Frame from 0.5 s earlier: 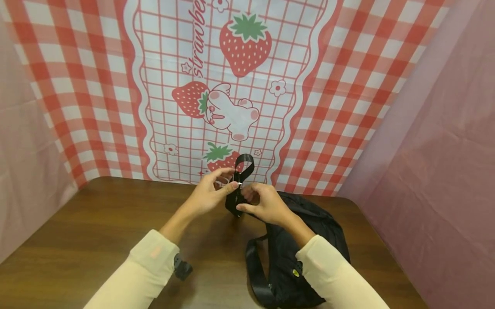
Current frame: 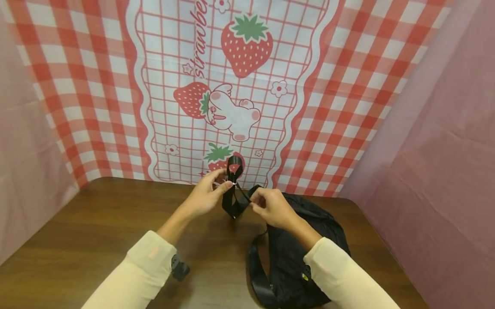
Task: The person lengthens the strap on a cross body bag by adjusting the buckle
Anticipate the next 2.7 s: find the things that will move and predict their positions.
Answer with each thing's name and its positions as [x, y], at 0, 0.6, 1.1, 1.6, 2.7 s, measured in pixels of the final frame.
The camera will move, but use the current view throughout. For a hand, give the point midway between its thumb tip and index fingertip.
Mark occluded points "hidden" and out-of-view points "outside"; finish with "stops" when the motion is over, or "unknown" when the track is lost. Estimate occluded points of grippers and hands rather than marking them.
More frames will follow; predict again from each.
left hand: [235, 175] [224, 172] [215, 178] [188, 197] [220, 219]
right hand: [255, 203] [269, 219] [269, 219] [266, 217] [282, 228]

